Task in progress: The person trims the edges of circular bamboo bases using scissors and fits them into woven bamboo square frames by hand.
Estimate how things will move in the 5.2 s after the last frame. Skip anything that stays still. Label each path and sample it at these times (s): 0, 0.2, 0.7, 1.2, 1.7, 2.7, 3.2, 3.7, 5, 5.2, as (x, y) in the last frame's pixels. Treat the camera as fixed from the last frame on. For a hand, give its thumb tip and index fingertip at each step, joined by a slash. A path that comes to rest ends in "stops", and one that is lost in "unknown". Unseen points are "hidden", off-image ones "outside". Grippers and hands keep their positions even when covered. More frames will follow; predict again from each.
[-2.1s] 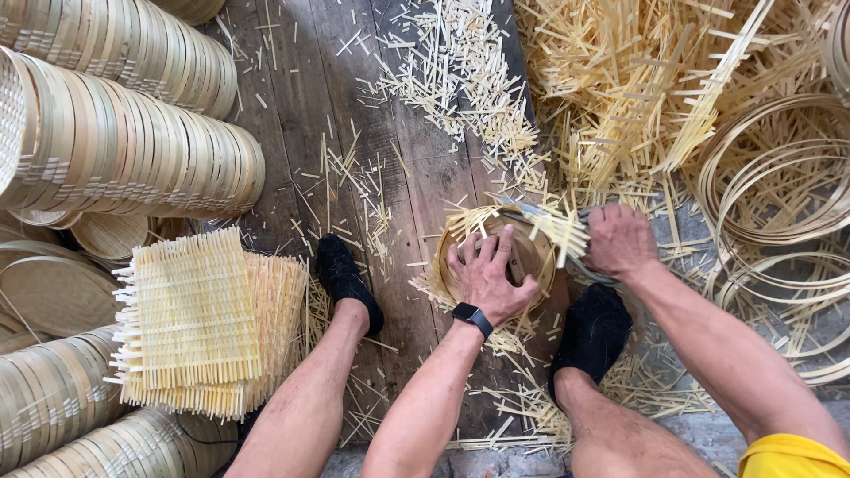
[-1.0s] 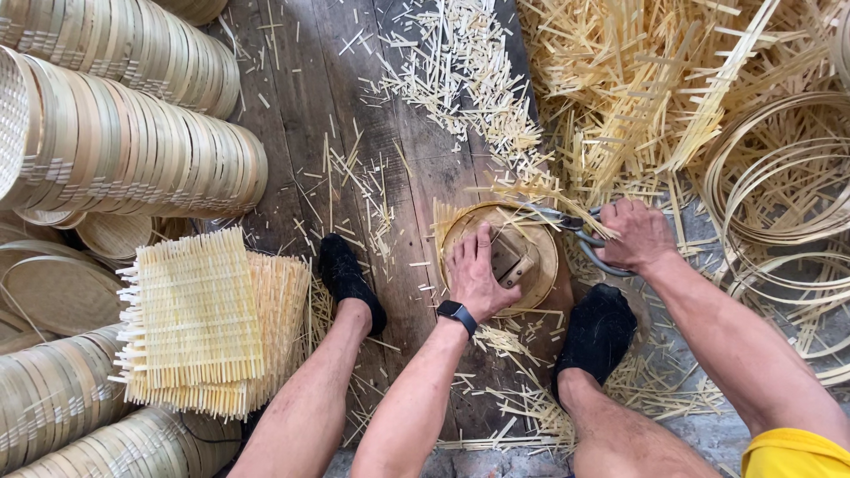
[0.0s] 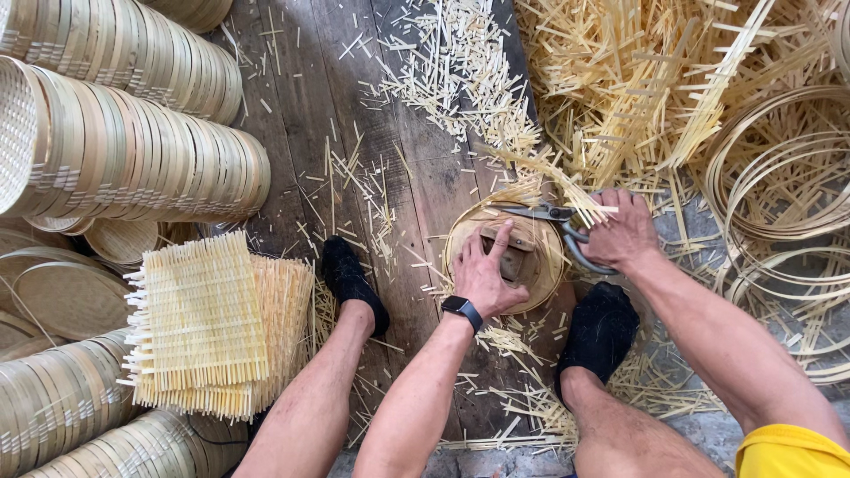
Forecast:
large metal scissors: (555, 216) (579, 220) (568, 220) (618, 184) (638, 179) stops
round wooden mold with block handle: (507, 256) (503, 257) (500, 264) (499, 266) (511, 278) (509, 273) (507, 253) (505, 240) (553, 263) (508, 261)
round woven bamboo tray: (506, 256) (501, 257) (499, 264) (499, 266) (511, 275) (510, 272) (507, 254) (492, 227) (314, 41) outside
left hand: (520, 294)/(510, 219) (510, 293)/(507, 217) (535, 280)/(498, 220) (528, 294)/(520, 233) (493, 221)/(479, 214) (461, 267)/(453, 265) (492, 296)/(495, 296) (466, 277)/(461, 254) (415, 225)/(421, 226) (470, 252)/(478, 252)
right hand: (579, 225)/(607, 221) (599, 234)/(616, 235) (584, 235)/(611, 214) (608, 206)/(639, 202) (555, 248)/(563, 239) (564, 264)/(566, 267) (555, 272)/(553, 273) (544, 255)/(551, 237) (579, 275)/(556, 251) (555, 256)/(526, 243)

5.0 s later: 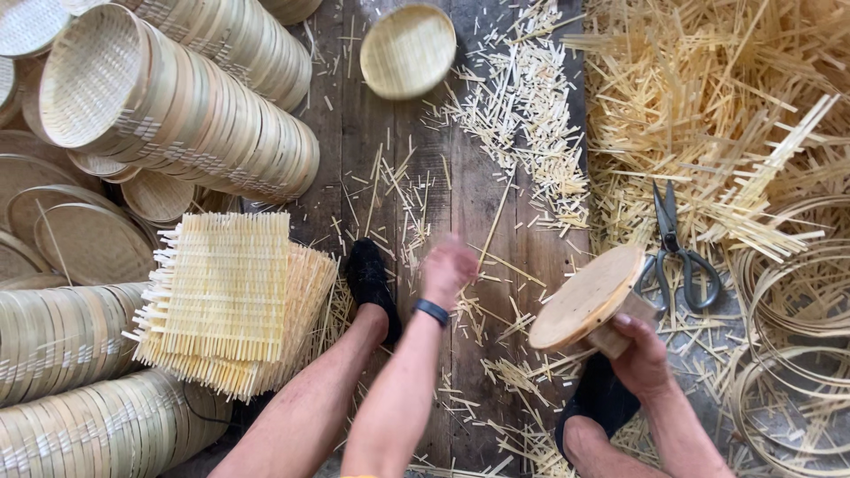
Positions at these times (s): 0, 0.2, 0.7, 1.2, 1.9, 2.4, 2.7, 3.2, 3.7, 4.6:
round wooden mold with block handle: (592, 303) (544, 292) (527, 274) (523, 271) hidden hidden hidden hidden hidden hidden
round woven bamboo tray: (408, 52) outside stops
woven bamboo mat: (226, 285) (226, 285) (225, 279) (208, 265) (518, 286) (521, 277) (533, 273) (548, 278) stops
thin bamboo hoop: hidden hidden hidden hidden hidden hidden hidden (849, 403) (793, 389) (613, 405)
left hand: (459, 239)/(462, 242) (506, 277)/(511, 279) (315, 268)/(258, 230) (222, 274)/(213, 259) (505, 356)/(519, 320) (457, 281)/(450, 270) (467, 275)/(456, 260) (440, 246)/(422, 235) (576, 239)/(582, 228) (525, 260)/(542, 315)
right hand: (620, 319)/(596, 293) (599, 296)/(567, 279) (569, 303)/(563, 299) (587, 298)/(580, 296) (577, 295)/(582, 288) (578, 288)/(585, 282) (647, 278)/(667, 269) outside outside (550, 299)/(571, 293)

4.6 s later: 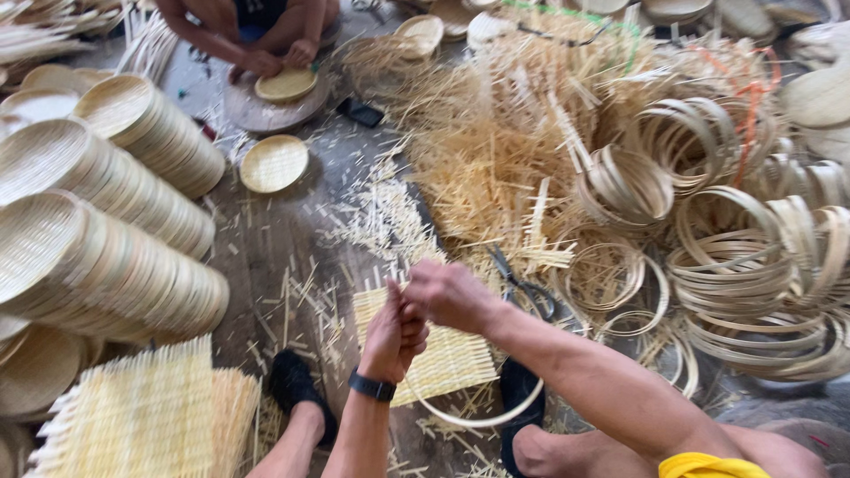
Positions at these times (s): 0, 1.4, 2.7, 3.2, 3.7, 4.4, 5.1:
woven bamboo mat: (432, 348) (432, 348) (432, 348) (432, 348) (432, 348) (423, 307) (420, 318)
thin bamboo hoop: (471, 358) (419, 316) (418, 318) stops
left hand: (387, 282)/(409, 317) (352, 291)/(361, 296) (373, 336)/(364, 331) (378, 335)/(371, 331) (375, 337)/(371, 335) (407, 281)/(408, 278) (406, 275)/(403, 291)
right hand: (411, 303)/(421, 294) (461, 273)/(454, 276) (457, 302)/(460, 297) (461, 303)/(465, 298) (460, 302)/(464, 296) (408, 374)/(397, 332) (419, 273)/(418, 278)

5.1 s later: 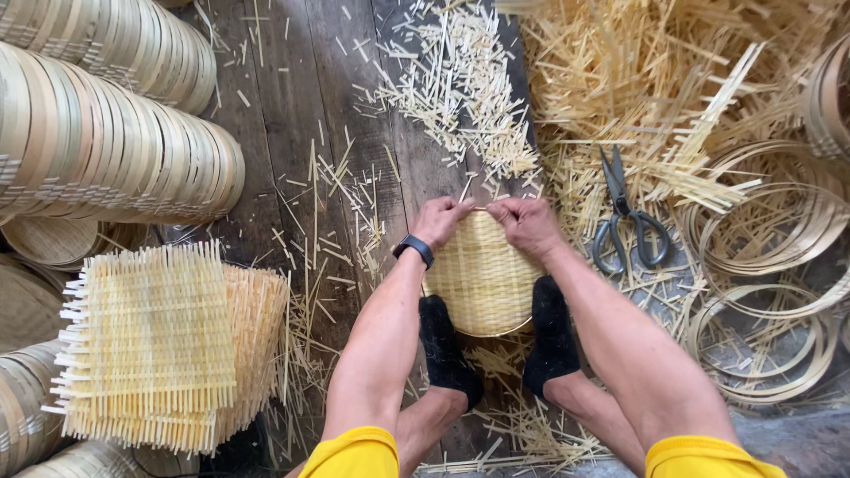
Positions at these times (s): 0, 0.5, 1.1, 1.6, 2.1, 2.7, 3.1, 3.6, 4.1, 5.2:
large metal scissors: (622, 210) (622, 210) (622, 210) (602, 221) (602, 280) (553, 298) (558, 279) (564, 274) (552, 264) (565, 258)
round wooden mold with block handle: hidden hidden (489, 256) (462, 278) (472, 288) (474, 289) (483, 288) (476, 288) (478, 291) (496, 287)
woven bamboo mat: (483, 270) (480, 268) (487, 268) (461, 276) (471, 286) (473, 287) (478, 286) (474, 285) (475, 289) (490, 286)
thin bamboo hoop: (483, 271) (480, 269) (491, 277) (464, 281) (472, 290) (474, 289) (480, 288) (476, 288) (478, 291) (495, 287)
left hand: (472, 200)/(464, 217) (468, 202)/(461, 217) (477, 288)/(467, 287) (478, 296)/(423, 260) (491, 313)/(452, 245) (500, 307)/(468, 254) (512, 294)/(471, 252) (451, 253)/(422, 249) (455, 254)/(424, 241) (512, 313)/(497, 247)
right hand: (493, 207)/(489, 210) (506, 202)/(505, 235) (694, 286)/(713, 277) (604, 272)/(625, 246) (581, 296)/(591, 297) (538, 312)/(556, 325) (562, 295)/(591, 288) (569, 287)/(596, 284) (570, 269)/(586, 268) (592, 260)/(603, 263)

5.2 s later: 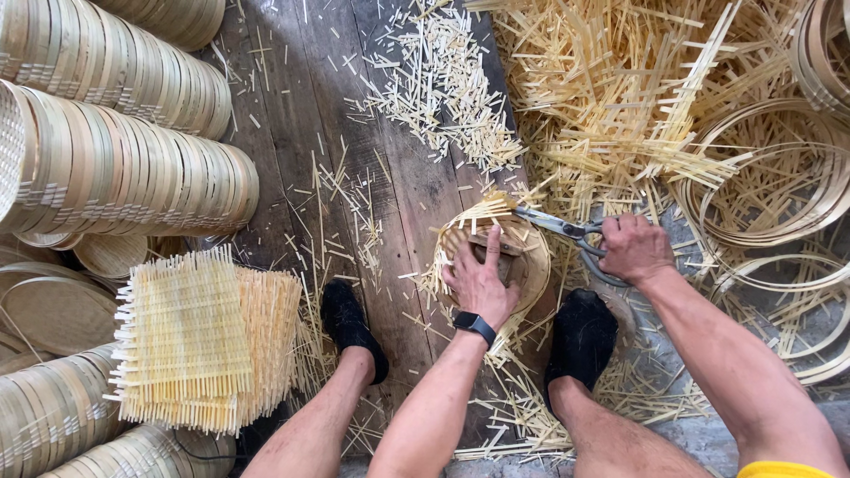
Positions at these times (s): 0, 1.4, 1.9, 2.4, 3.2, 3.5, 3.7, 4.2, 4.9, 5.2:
large metal scissors: (574, 232) (575, 231) (564, 228) (563, 229) (560, 231) (558, 230) (560, 231) (542, 232) (608, 197) (608, 197)
round wooden mold with block handle: (494, 263) (490, 266) (487, 266) (488, 267) (483, 265) (485, 267) (485, 268) (484, 270) (496, 280) (507, 284)
woven bamboo mat: (493, 263) (488, 266) (487, 266) (487, 267) (483, 265) (485, 267) (485, 268) (484, 270) (497, 278) (507, 282)
thin bamboo hoop: (493, 263) (488, 266) (487, 266) (487, 267) (483, 265) (485, 267) (485, 268) (484, 270) (497, 278) (507, 282)
left hand: (513, 288)/(491, 223) (519, 285)/(467, 231) (502, 296)/(458, 225) (490, 308)/(484, 229) (516, 258)/(448, 233) (519, 269)/(471, 227) (520, 279)/(482, 228) (510, 304)/(511, 248) (480, 225)/(473, 223) (499, 226)/(490, 219)
right hand: (604, 233)/(617, 236) (595, 239)/(614, 232) (585, 239)/(606, 223) (582, 237)/(605, 225) (594, 232)/(607, 233) (591, 230)/(602, 230) (583, 236)/(601, 226) (583, 233)/(585, 220) (554, 258)/(561, 254) (547, 257)/(552, 253)

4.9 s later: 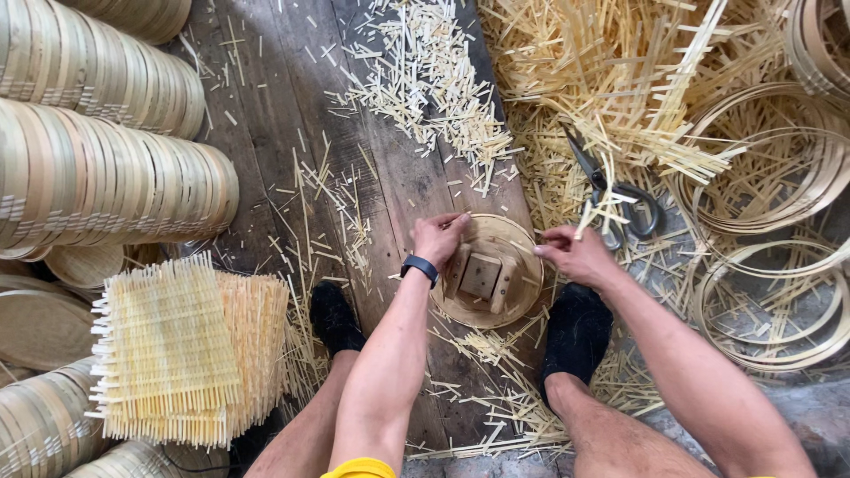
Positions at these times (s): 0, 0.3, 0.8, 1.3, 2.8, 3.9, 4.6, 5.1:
round wooden mold with block handle: (485, 274) (496, 277) (486, 275) (479, 255) (481, 267) (526, 272) (466, 256) (466, 254)
woven bamboo mat: (486, 271) (497, 275) (488, 275) (484, 260) (465, 253) (249, 48) (189, 21) hidden
thin bamboo hoop: (486, 271) (497, 275) (488, 275) (484, 260) (465, 253) (249, 48) (189, 21) hidden
woven bamboo mat: (169, 336) (169, 336) (169, 336) (169, 336) (169, 336) (169, 336) (148, 344) (178, 258)
left hand: (467, 217)/(460, 216) (487, 218)/(477, 211) (435, 260)/(429, 259) (427, 271)/(436, 271) (428, 281)/(434, 250) (408, 237)/(417, 227) (238, 286)/(142, 268) (176, 317)/(160, 324)
right hand: (543, 250)/(550, 245) (536, 248)/(541, 244) (537, 260)/(542, 257) (536, 260)/(534, 259) (477, 288)/(490, 254) (562, 290)/(531, 253) (518, 270)/(514, 271) (546, 255)/(538, 257)

